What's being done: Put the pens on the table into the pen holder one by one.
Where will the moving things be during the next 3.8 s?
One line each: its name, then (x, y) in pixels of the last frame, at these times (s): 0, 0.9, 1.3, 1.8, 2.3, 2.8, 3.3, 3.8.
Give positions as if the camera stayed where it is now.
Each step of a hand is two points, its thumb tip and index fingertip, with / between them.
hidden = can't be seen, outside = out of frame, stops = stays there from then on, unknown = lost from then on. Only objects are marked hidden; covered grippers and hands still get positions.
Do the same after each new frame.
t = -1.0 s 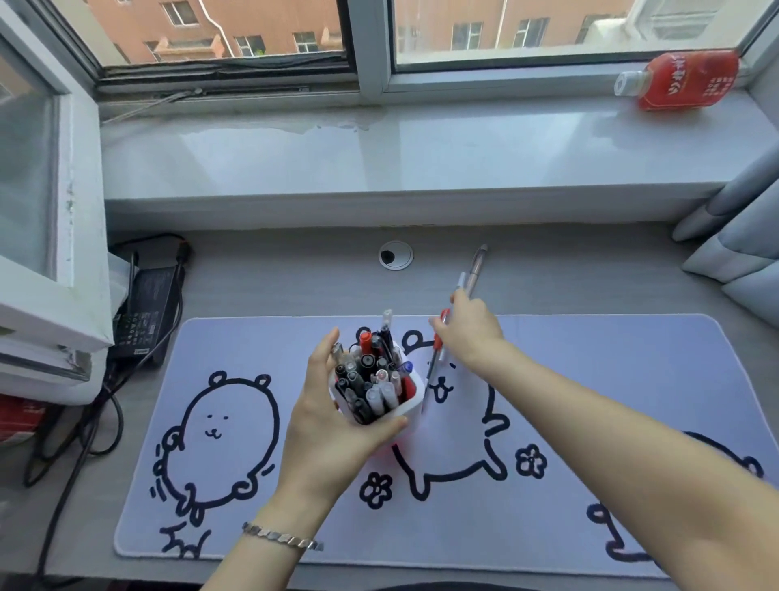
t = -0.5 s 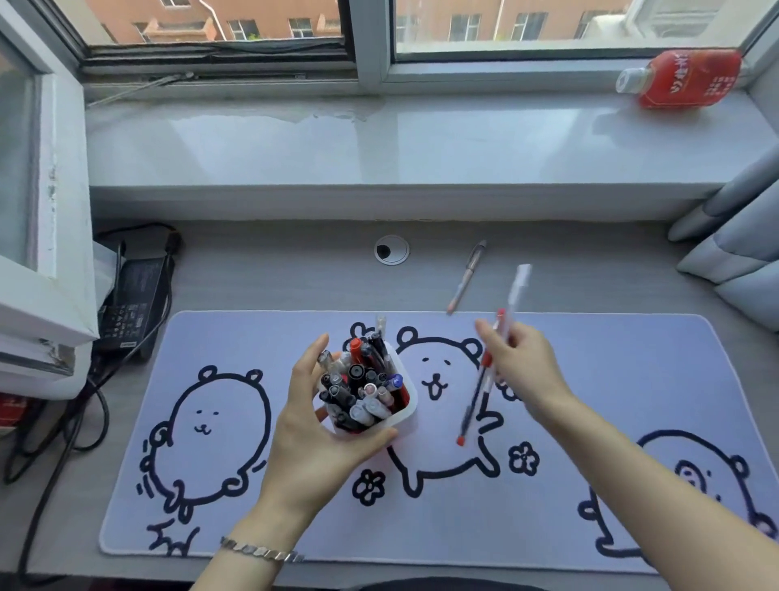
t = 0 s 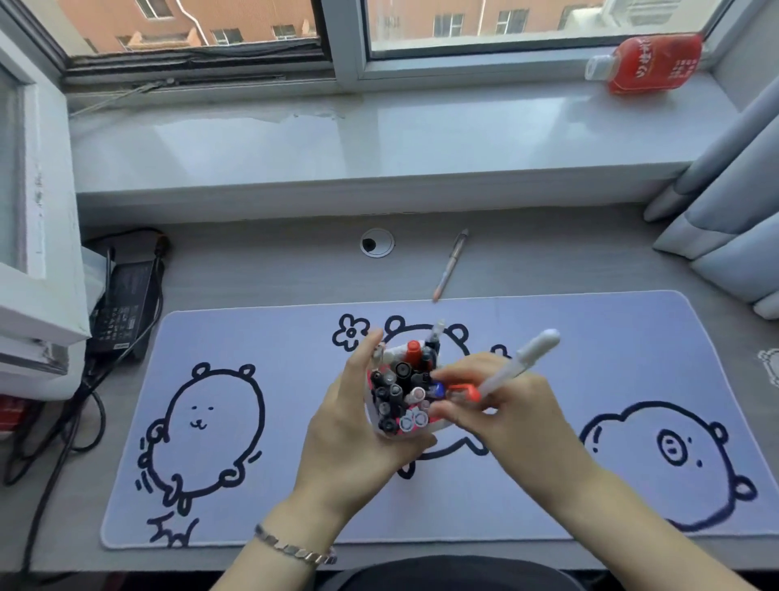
white pen holder full of pens: (405, 394) (406, 398) (413, 407) (423, 408) (363, 341) (367, 334) (412, 372) (404, 394)
red gel pen: (455, 394) (457, 396) (445, 407) (452, 389) (396, 334) (399, 329) (445, 352) (432, 379)
white pen: (502, 375) (508, 392) (487, 395) (439, 360) (403, 333) (406, 328) hidden hidden
gray and pink pen: (450, 264) (450, 264) (450, 264) (450, 264) (449, 269) (466, 260) (487, 343) (445, 380)
left hand: (447, 447)/(390, 330) (439, 444)/(385, 342) (455, 449)/(391, 345) (463, 454)/(402, 343) (399, 366)/(334, 287) (404, 362)/(343, 280) (450, 406)/(381, 301) (438, 443)/(379, 342)
right hand: (420, 408)/(422, 387) (521, 374)/(481, 381) (460, 397)/(491, 329) (465, 372)/(458, 330) (453, 254)/(460, 235) (467, 249)/(486, 201) (471, 357)/(532, 295) (437, 397)/(433, 373)

